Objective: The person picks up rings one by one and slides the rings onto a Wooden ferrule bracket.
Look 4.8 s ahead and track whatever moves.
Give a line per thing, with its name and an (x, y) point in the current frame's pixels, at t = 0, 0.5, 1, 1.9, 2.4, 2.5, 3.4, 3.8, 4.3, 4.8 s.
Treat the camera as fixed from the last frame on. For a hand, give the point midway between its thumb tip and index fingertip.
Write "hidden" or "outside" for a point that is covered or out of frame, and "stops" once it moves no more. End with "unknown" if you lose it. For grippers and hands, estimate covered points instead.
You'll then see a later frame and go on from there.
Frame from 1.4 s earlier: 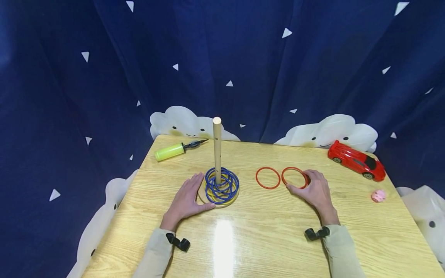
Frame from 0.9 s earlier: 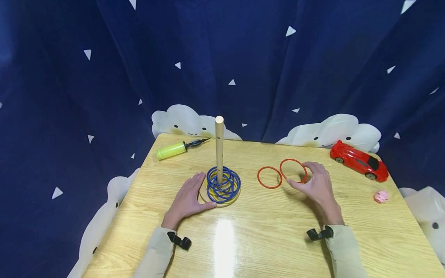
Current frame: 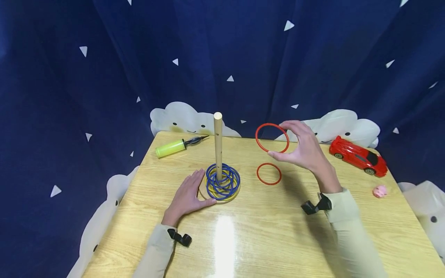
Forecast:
red plastic ring: (272, 139) (260, 118) (235, 119) (220, 173) stops
right hand: (277, 141) (265, 121) (240, 122) (223, 173) (234, 172) (242, 170) (272, 176) stops

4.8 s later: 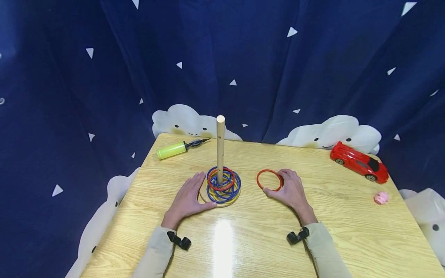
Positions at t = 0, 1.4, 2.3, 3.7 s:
red plastic ring: (270, 181) (268, 183) (262, 152) (223, 176)
right hand: (272, 182) (269, 184) (264, 154) (224, 175)

